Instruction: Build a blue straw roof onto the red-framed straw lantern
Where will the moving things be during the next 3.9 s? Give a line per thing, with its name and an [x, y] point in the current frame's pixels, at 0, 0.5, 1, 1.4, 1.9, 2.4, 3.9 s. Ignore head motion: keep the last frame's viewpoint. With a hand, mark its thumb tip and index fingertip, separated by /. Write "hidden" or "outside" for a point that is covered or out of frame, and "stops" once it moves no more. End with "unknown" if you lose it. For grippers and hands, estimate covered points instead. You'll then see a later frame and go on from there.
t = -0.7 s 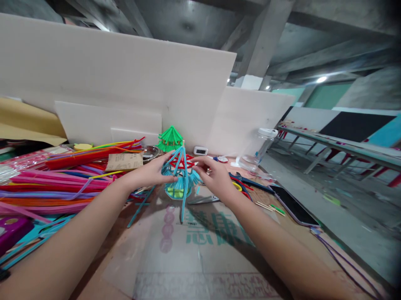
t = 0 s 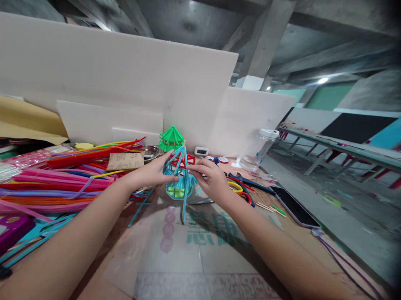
left hand: [180, 178]/[179, 150] [181, 179]/[178, 153] [183, 176]/[174, 151] [180, 173]/[172, 150] [179, 171]/[170, 151] [175, 172]/[173, 153] [174, 154]/[173, 147]
right hand: [192, 171]/[186, 169] [193, 171]/[186, 168] [213, 161]/[212, 166] [219, 166]/[217, 167] [220, 140]/[215, 136] [219, 134]/[216, 133] [190, 165]/[190, 164]

